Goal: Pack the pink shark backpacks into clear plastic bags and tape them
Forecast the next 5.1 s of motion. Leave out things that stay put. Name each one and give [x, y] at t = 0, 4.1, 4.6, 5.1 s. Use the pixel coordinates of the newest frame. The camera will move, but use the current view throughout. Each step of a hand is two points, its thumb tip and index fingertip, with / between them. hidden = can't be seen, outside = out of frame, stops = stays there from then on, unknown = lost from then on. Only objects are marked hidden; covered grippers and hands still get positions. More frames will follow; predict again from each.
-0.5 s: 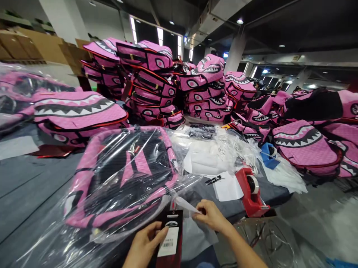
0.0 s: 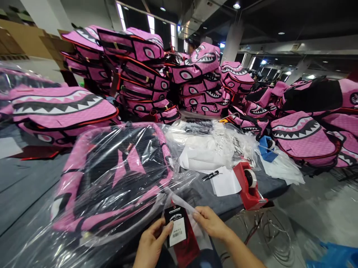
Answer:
clear plastic bag: [111, 194] [121, 215] [124, 198] [125, 198]
right hand: [188, 216]/[194, 224] [208, 203]/[214, 205] [201, 183]/[202, 185] [201, 182]/[201, 185]

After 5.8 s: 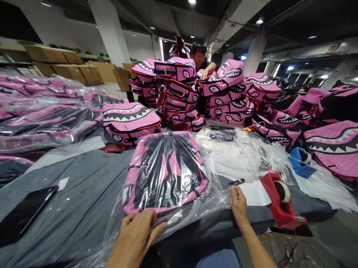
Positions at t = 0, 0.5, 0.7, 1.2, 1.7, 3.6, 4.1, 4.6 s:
left hand: [165, 223]/[155, 227] [165, 206]/[154, 217] [165, 208]/[155, 218] [163, 207]/[155, 217] [165, 207]/[157, 216] [135, 218]/[138, 216] [135, 212]/[136, 217] [136, 211]/[137, 216]
right hand: [232, 187]/[228, 190] [227, 184]/[227, 189] [247, 188]/[247, 191] [296, 209]/[293, 213] unknown

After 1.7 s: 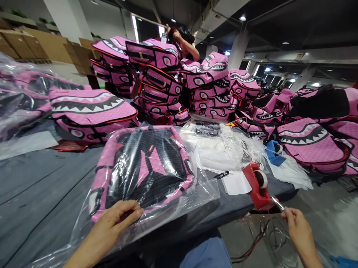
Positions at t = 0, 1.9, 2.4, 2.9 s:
left hand: [146, 209]/[136, 220] [106, 227]/[112, 223] [106, 220]/[109, 226] [107, 219]/[110, 224]

